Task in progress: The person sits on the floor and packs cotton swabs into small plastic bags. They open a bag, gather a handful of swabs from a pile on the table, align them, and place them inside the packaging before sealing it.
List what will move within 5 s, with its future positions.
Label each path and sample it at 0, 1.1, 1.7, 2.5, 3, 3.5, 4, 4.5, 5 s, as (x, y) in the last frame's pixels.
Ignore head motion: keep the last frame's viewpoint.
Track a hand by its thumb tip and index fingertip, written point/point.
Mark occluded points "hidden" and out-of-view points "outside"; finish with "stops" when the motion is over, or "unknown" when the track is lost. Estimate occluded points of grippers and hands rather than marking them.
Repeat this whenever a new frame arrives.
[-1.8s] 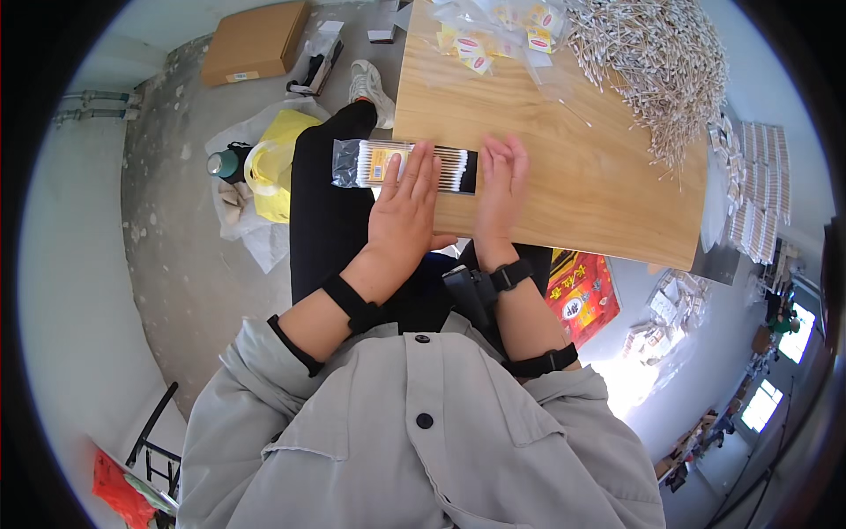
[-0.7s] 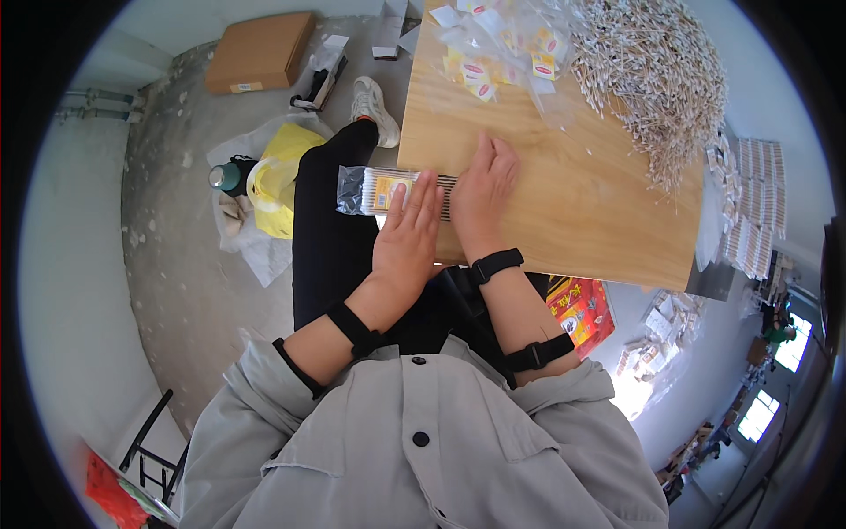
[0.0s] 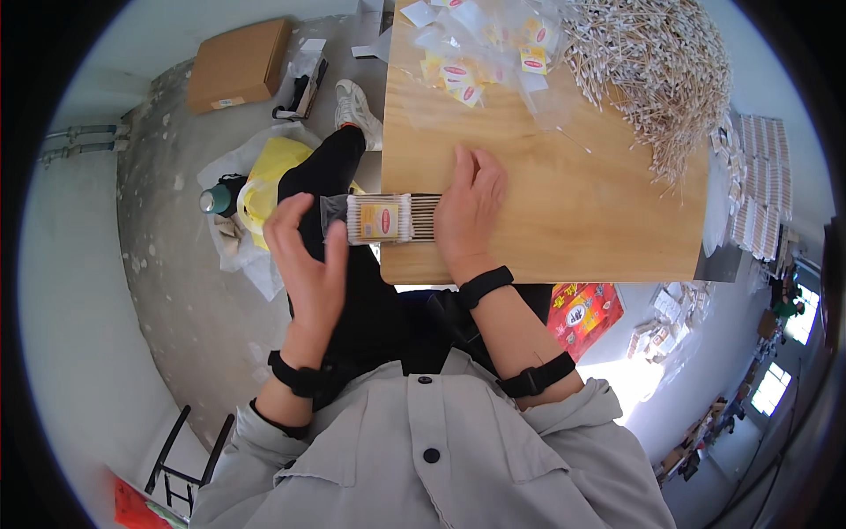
clear swab bag with yellow label: (370, 218) (379, 215) (384, 215) (381, 218) (384, 216) stops
bunch of cotton swabs: (423, 217) (432, 213) (426, 215) (400, 217) hidden hidden hidden hidden hidden
left hand: (333, 223)/(309, 198) (336, 187)/(352, 205) (347, 190)/(361, 208) (334, 205)/(356, 213) (349, 203)/(362, 214) (345, 184)/(355, 209) (343, 188)/(360, 207) (346, 187)/(353, 206) (341, 191)/(356, 213)
right hand: (458, 174)/(465, 147) (482, 182)/(495, 159) (445, 201)/(452, 172) (424, 200)/(433, 171) (412, 204)/(421, 173) (444, 198)/(444, 168) (422, 197)/(423, 168) (428, 191)/(425, 166) (430, 192)/(431, 165)

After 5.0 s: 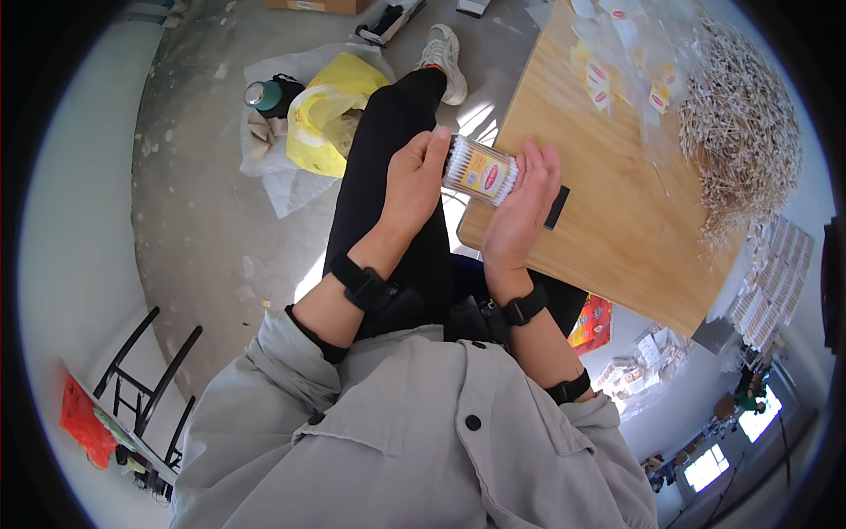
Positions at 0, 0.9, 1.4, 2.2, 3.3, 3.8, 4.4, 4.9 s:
clear swab bag with yellow label: (478, 171) (469, 166) (472, 168) (463, 166) (418, 149) (428, 183) (507, 235) (523, 237)
left hand: (445, 130)/(449, 158) (401, 136)/(403, 155) (471, 157)/(461, 149) (491, 169)/(481, 155) (432, 152)/(430, 136) (433, 171)/(440, 148) (517, 227)/(524, 208) (534, 230)/(541, 213)
right hand: (542, 171)/(542, 145) (538, 168)/(536, 140) (562, 173)/(562, 142) (521, 155)/(520, 122) (459, 149)/(479, 93) (477, 212)/(462, 167) (542, 272)/(552, 246) (554, 273)/(570, 258)

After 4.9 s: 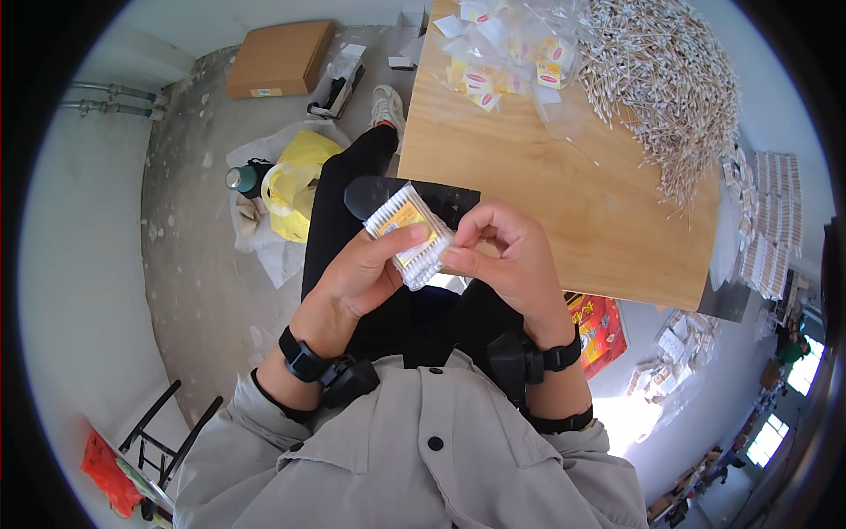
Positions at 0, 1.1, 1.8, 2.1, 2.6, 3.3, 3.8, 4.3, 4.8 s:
clear swab bag with yellow label: (410, 235) (416, 221) (419, 207) (410, 198) (424, 198) (488, 230) (481, 237) stops
left hand: (418, 227)/(433, 214) (422, 205)/(437, 195) (417, 187)/(436, 183) (409, 182)/(422, 175) (418, 191)/(426, 181) (470, 235)/(471, 221) (462, 241)/(464, 231) (461, 239)/(466, 228) (456, 240)/(459, 232)
right hand: (443, 258)/(457, 241) (454, 230)/(460, 208) (456, 230)/(463, 195) (434, 241)/(443, 231) (464, 222)/(472, 216) (508, 235)/(507, 224) (501, 240)/(502, 233) stops

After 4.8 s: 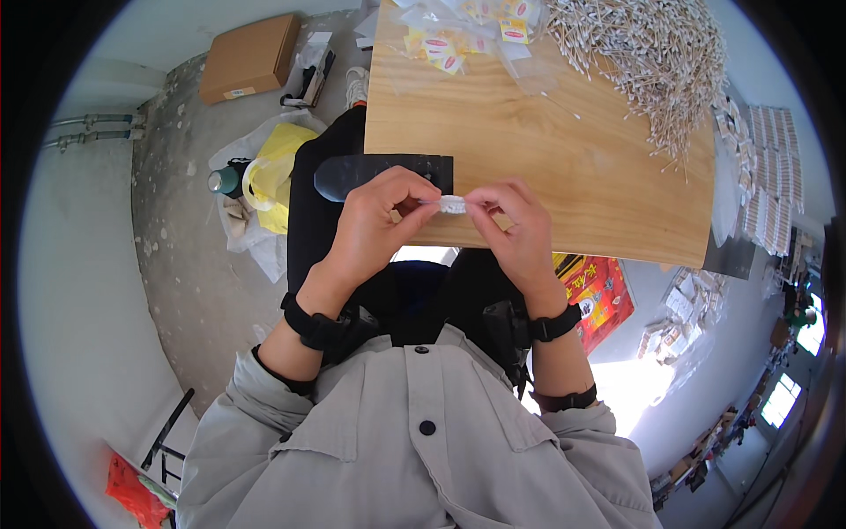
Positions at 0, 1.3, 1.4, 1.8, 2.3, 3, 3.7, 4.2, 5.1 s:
clear swab bag with yellow label: (451, 205) (446, 215) (445, 215) (451, 217) (446, 215) (435, 223) (433, 211) stops
right hand: (472, 205)/(473, 197) (469, 216)/(472, 211) (468, 217)/(472, 211) (468, 218)/(471, 215) (464, 217)/(464, 213) (447, 208)/(439, 209) (455, 193)/(438, 195) (453, 208)/(444, 203) (448, 214)/(450, 207)

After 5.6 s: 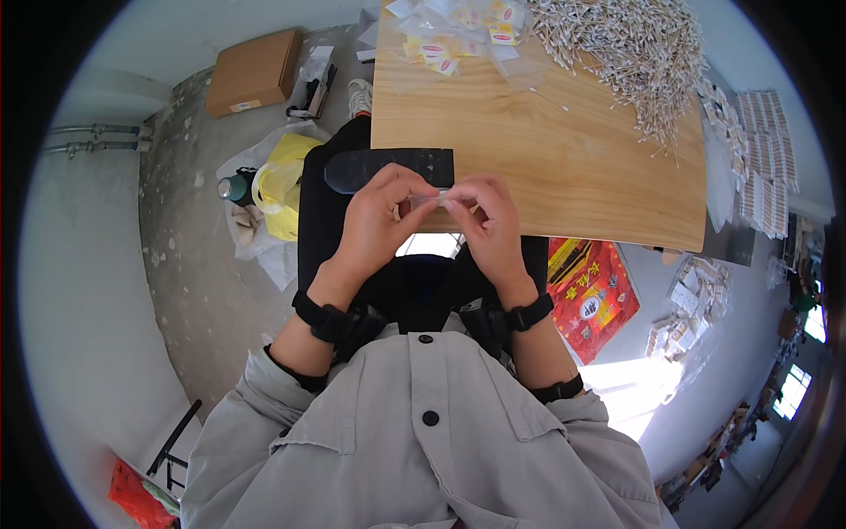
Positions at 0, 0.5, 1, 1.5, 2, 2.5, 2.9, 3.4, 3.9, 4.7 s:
clear swab bag with yellow label: (438, 200) (442, 197) (458, 198) (442, 196) (442, 192) (447, 191) (438, 188) (442, 185) (445, 187) (438, 186)
left hand: (430, 205)/(429, 195) (438, 204)/(437, 195) (445, 205)/(444, 196) (423, 206)/(423, 199) (436, 205)/(435, 189) (435, 196)/(438, 179) (432, 196)/(431, 178) (434, 194)/(431, 180) (437, 188)/(434, 181) (416, 174)/(421, 176)
right hand: (452, 203)/(451, 196) (465, 201)/(463, 191) (471, 202)/(470, 194) (461, 206)/(460, 199) (461, 200)/(459, 186) (453, 195)/(453, 181) (450, 193)/(450, 179) (451, 190)/(449, 180) (450, 186)/(446, 178) (457, 169)/(441, 173)

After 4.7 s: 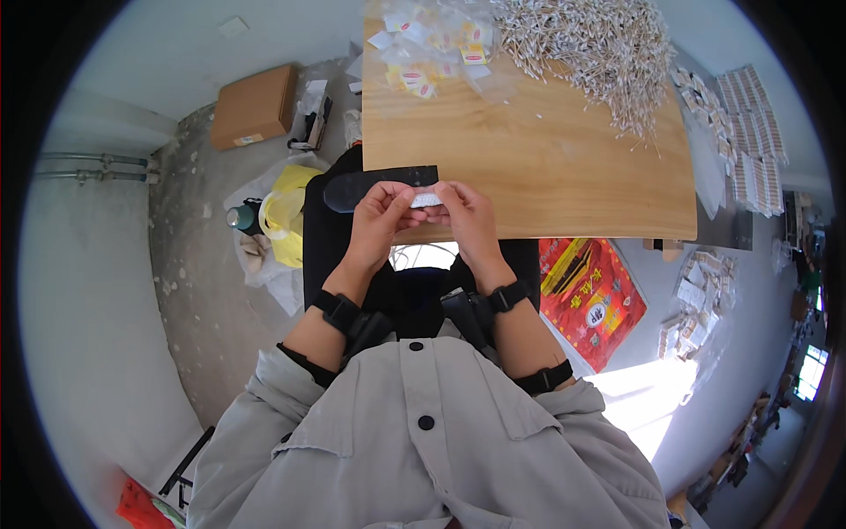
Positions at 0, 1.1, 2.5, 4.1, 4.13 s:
left hand: (405, 190)/(410, 192) (426, 204)/(424, 188) (421, 184)/(430, 194) (448, 213)/(431, 191) (448, 213)/(432, 191)
right hand: (441, 182)/(428, 188) (462, 174)/(462, 168) (437, 172)/(433, 170) (472, 180)/(440, 173) (470, 181)/(437, 175)

